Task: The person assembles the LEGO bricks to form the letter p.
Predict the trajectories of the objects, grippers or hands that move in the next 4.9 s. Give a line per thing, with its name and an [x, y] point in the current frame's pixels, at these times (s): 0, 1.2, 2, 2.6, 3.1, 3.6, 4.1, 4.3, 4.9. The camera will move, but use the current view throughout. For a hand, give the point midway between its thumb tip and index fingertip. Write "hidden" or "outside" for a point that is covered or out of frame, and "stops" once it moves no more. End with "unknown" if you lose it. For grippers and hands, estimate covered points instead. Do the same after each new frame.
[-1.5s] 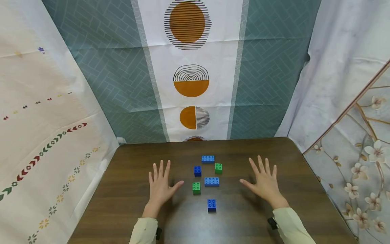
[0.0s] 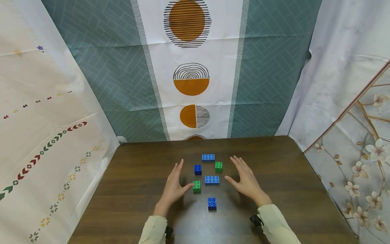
dark blue square LEGO brick: [212, 203] [212, 203] [212, 203] [212, 203] [212, 203] [211, 203] [213, 196] [214, 194] [213, 192]
left hand: [186, 173] [194, 180] [196, 183] [196, 186] stops
right hand: [227, 168] [211, 189] [209, 200] [209, 203] [211, 203] [212, 202] [212, 196] [213, 194] [213, 192]

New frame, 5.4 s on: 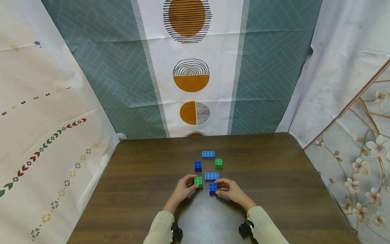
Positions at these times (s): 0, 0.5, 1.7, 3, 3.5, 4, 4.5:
green square LEGO brick: [198, 182] [204, 181] [211, 183] stops
left hand: [196, 181] [202, 181] [209, 183] stops

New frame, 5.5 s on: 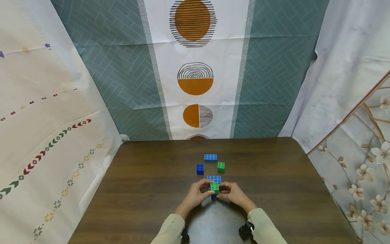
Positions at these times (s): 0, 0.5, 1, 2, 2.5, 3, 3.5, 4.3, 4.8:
light blue long LEGO brick: [214, 179] [214, 179] [214, 179] [214, 179] [214, 179] [216, 179] [221, 179] [227, 176] [225, 177]
right hand: [214, 192] [216, 190] [221, 181] [215, 178] [214, 180] [215, 179] [220, 178] [227, 176] [224, 177]

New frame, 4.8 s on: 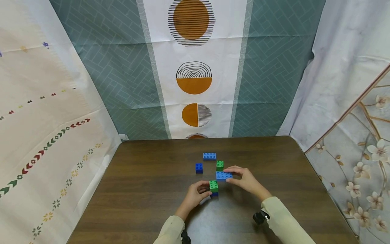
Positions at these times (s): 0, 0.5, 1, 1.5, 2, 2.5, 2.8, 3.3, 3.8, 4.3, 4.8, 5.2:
light blue long LEGO brick: [224, 176] [220, 180] stops
right hand: [223, 176] [220, 180] [218, 182] [217, 183] [215, 183] [213, 183] stops

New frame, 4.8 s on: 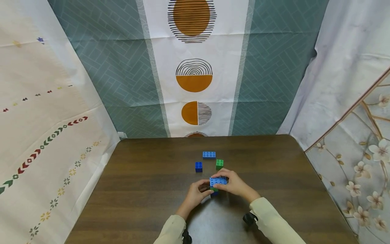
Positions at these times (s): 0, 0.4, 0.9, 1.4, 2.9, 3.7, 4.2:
right hand: [210, 182] [210, 183] [211, 183] [211, 182] [209, 162] [201, 163] [199, 165]

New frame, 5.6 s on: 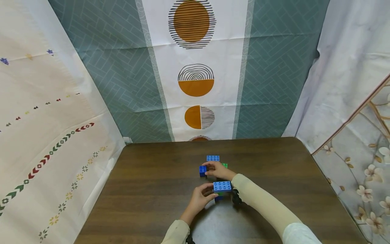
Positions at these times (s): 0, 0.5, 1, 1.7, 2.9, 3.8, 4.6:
dark blue square LEGO brick: [203, 171] [205, 167] [208, 167] [213, 167] [219, 179] [218, 183] [218, 183]
right hand: [202, 170] [204, 166] [207, 165] [212, 165] [219, 178] [218, 182] [217, 182]

